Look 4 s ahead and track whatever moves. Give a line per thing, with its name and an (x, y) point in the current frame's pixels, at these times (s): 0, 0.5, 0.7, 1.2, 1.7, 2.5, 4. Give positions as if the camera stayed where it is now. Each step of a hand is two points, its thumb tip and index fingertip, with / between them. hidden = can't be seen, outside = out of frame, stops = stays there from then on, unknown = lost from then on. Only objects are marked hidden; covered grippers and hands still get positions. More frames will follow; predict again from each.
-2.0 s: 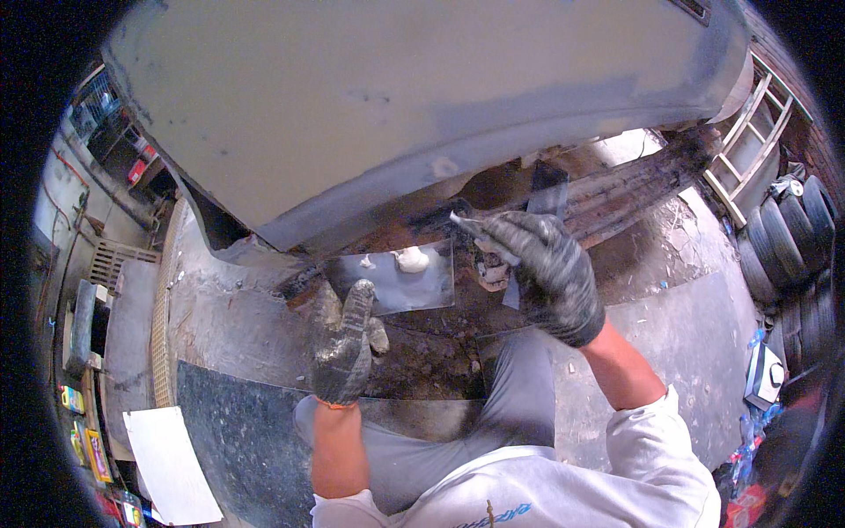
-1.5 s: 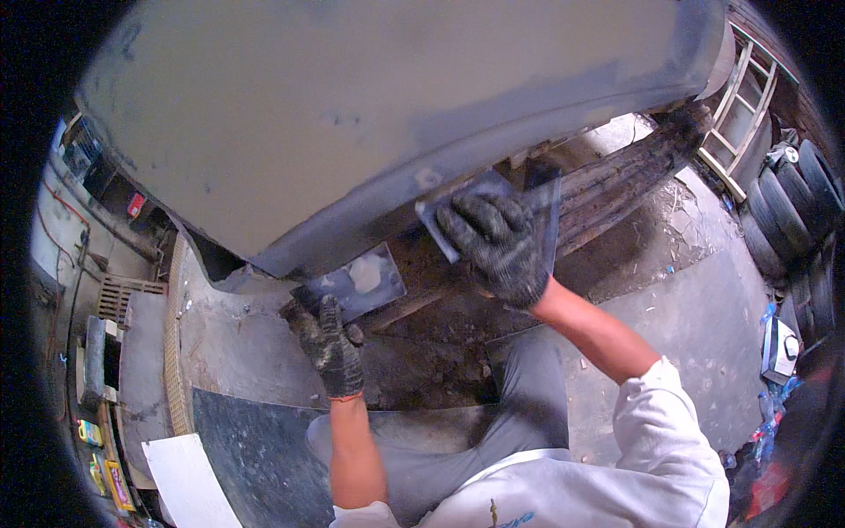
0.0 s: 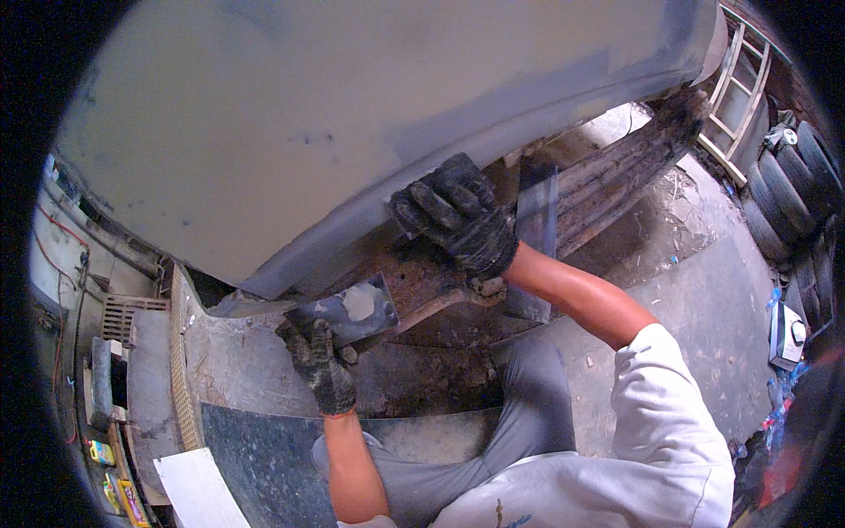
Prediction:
wide metal putty spreader: (436, 195) (463, 207) (463, 210) (437, 282) (422, 275) (395, 77) outside
narrow metal scraper with putty: (347, 312) (344, 313) (345, 312) (395, 335) (327, 322) (286, 403) (169, 426)
left hand: (327, 332)/(307, 314) (321, 334)/(303, 316) (324, 332)/(299, 314) (372, 333)/(367, 320) (312, 347)/(304, 335) (253, 418)/(264, 379) (140, 387)/(164, 385)
right hand: (424, 238)/(399, 209) (457, 243)/(431, 220) (463, 251)/(440, 230) (460, 299)/(438, 279) (436, 273)/(440, 251) (429, 63)/(459, 75) outside

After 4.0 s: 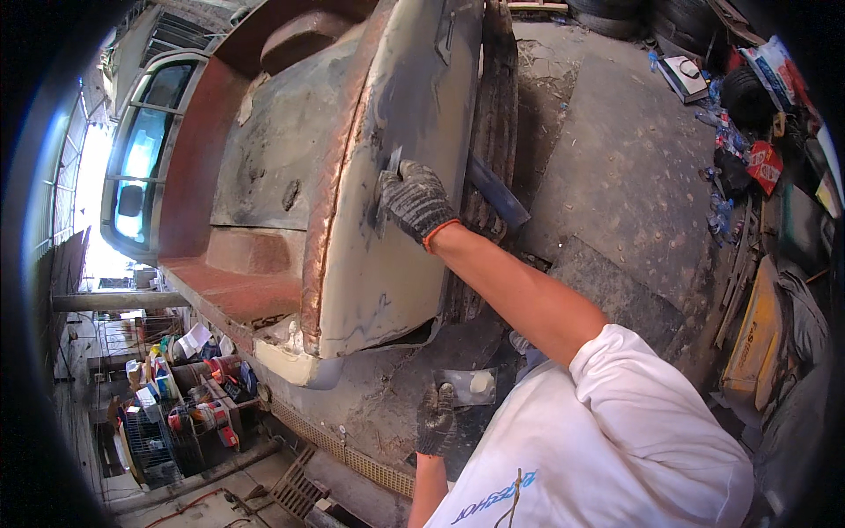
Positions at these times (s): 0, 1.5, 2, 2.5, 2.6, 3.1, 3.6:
wide metal putty spreader: (391, 178) (392, 147) (385, 139) (387, 135) (385, 130) (394, 142) (399, 148)
narrow metal scraper with putty: (466, 387) (476, 385) stops
left hand: (445, 387)/(445, 383) (456, 386)/(459, 388) (460, 395)/(464, 397) (464, 386)/(470, 387) (464, 385)/(465, 385) (463, 382)/(469, 386) (463, 390)/(465, 390)
right hand: (387, 172)/(396, 173) (432, 161)/(399, 142) (407, 161)/(373, 157) (415, 157)/(379, 153) (406, 150)/(371, 146) (418, 163)/(386, 157) (428, 174)/(393, 168)

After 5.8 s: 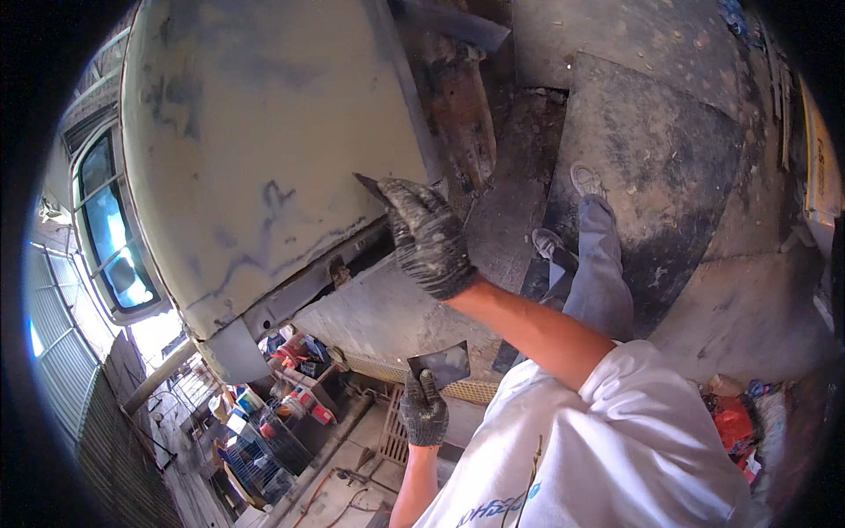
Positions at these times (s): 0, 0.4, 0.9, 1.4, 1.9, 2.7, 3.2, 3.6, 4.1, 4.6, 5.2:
wide metal putty spreader: (375, 189) (383, 191) (323, 222) (384, 169) (307, 280) (342, 264) (379, 195) (436, 168) (361, 177) (436, 164) (447, 201)
narrow metal scraper with putty: (440, 366) (438, 364) (440, 376) (440, 369) (442, 386) (442, 373) stops
right hand: (404, 210)/(387, 184) (406, 231)/(389, 201) (337, 261)/(339, 221) (401, 191)/(395, 167) (340, 309)/(318, 269) (379, 281)/(351, 255) (396, 218)/(377, 191) (442, 180)/(437, 167) (368, 211)/(369, 175) (442, 176)/(437, 163) (445, 203)/(437, 192)

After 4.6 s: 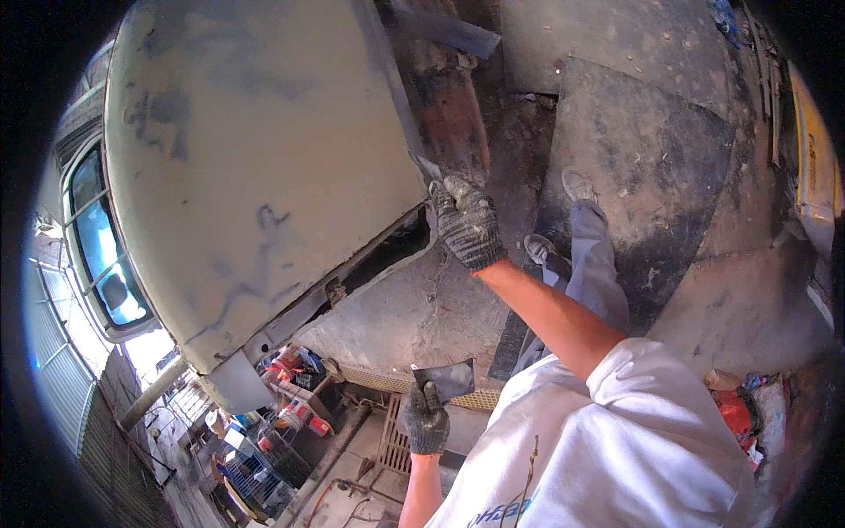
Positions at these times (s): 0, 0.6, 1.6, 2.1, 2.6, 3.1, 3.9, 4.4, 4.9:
wide metal putty spreader: (432, 177) (443, 213) (309, 287) (438, 295) (448, 308) (432, 201) (420, 195) (355, 212) (437, 192)
narrow metal scraper with putty: (444, 380) (444, 382) (421, 366) (404, 354) (365, 336) (400, 353) (417, 363) stops
left hand: (431, 388)/(424, 378) (429, 388)/(431, 387) (433, 394)/(428, 382) (370, 361)/(379, 358) (339, 366)/(324, 351) (390, 377)/(379, 352) (402, 368)/(401, 366) (401, 367)/(399, 361) (396, 373)/(394, 363)
right hand: (438, 189)/(433, 176) (441, 216)/(432, 204) (334, 329)/(322, 283) (462, 305)/(458, 288) (463, 304)/(463, 287) (439, 199)/(437, 185) (416, 191)/(424, 187) (365, 248)/(368, 221) (433, 188)/(436, 190)

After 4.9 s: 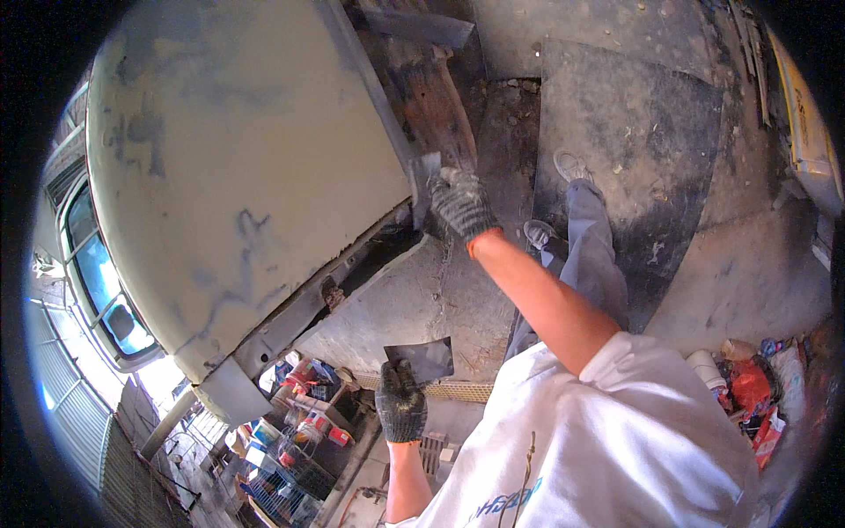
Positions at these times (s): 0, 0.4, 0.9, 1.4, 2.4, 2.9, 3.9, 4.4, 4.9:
wide metal putty spreader: (425, 185) (410, 182) (322, 238) (429, 208) (394, 224) (381, 237) (428, 269) (432, 331) (438, 311)
narrow metal scraper with putty: (420, 360) (425, 366) (430, 374) (426, 365) (434, 366) (432, 374) (386, 384) (380, 360) (373, 345)
left hand: (404, 372)/(402, 363) (410, 374)/(410, 372) (410, 375)/(404, 367) (408, 370)/(408, 371) (418, 372)/(417, 374) (419, 374)/(417, 370) (351, 406)/(348, 389) (343, 371)/(335, 349) (360, 377)/(342, 355)
right hand: (420, 180)/(424, 183) (407, 181)/(413, 176) (344, 285)/(335, 241) (437, 191)/(436, 185) (402, 203)/(404, 198) (358, 243)/(368, 232) (440, 268)/(441, 260) (481, 349)/(457, 336) (450, 316)/(457, 284)

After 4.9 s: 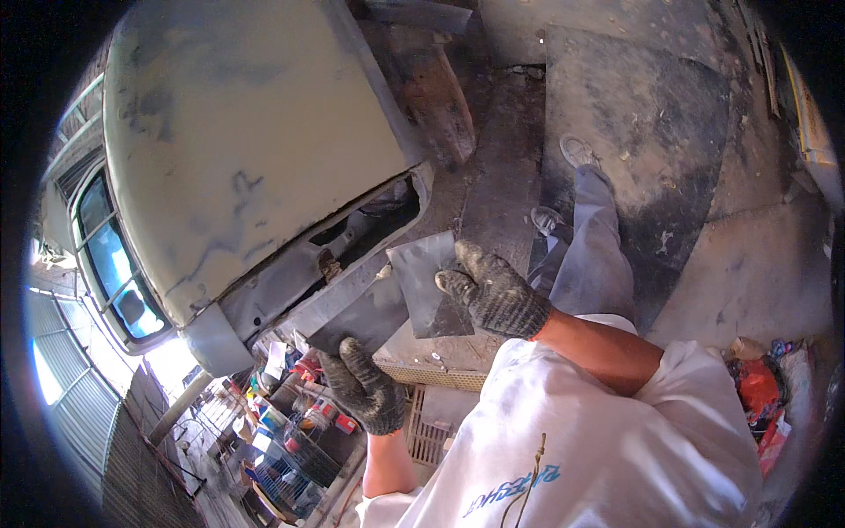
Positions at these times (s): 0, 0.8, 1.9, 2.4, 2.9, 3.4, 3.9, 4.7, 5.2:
wide metal putty spreader: (429, 284) (391, 199) (363, 192) (297, 253) (418, 199) (395, 198) (387, 204) (376, 260) (436, 238)
narrow metal scraper with putty: (362, 314) (398, 329) (401, 333) (424, 319) (406, 333) (410, 333) (413, 334) (394, 344) (387, 345)
left hand: (347, 345)/(331, 323) (380, 338)/(382, 337) (387, 345)/(389, 337) (375, 358)/(373, 337) (391, 348)/(391, 343) (394, 347)/(394, 343) (395, 344)/(399, 341) (368, 356)/(369, 347) (353, 351)/(357, 344)
right hand: (441, 288)/(449, 257) (395, 213)/(396, 188) (373, 221)/(368, 187) (321, 300)/(309, 253) (429, 187)/(427, 190) (408, 173)/(394, 181) (393, 183)/(390, 187) (405, 257)/(387, 239) (467, 257)/(449, 228)

